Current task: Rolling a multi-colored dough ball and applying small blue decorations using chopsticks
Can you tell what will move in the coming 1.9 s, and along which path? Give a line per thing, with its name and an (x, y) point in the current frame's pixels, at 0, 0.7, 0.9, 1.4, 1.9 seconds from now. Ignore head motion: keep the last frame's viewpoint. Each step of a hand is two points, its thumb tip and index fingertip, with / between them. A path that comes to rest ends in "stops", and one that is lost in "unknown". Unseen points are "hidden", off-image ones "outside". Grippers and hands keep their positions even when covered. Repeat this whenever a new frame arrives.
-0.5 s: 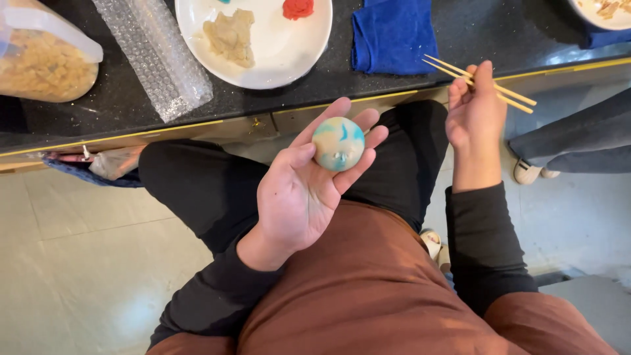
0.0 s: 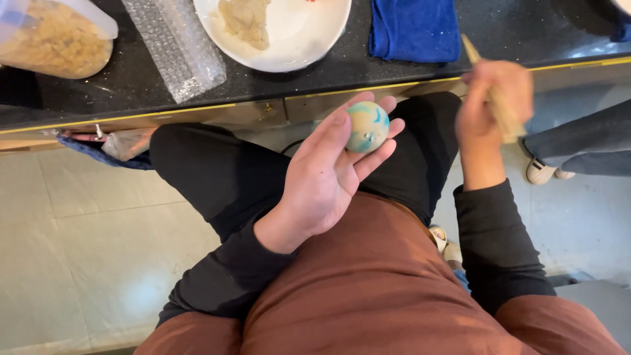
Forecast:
blue and cream marbled dough ball: (365, 127) (366, 128) (370, 136) (371, 145) (373, 146)
pair of wooden chopsticks: (492, 91) (519, 179) (511, 196) (502, 205) (500, 204)
left hand: (344, 118)/(370, 100) (339, 127)/(372, 86) (340, 135)/(374, 88) (337, 137)/(389, 105) (338, 141)/(390, 106)
right hand: (492, 68)/(471, 77) (582, 185)/(544, 165) (569, 207)/(536, 181) (550, 209)/(514, 182) (537, 203)/(513, 184)

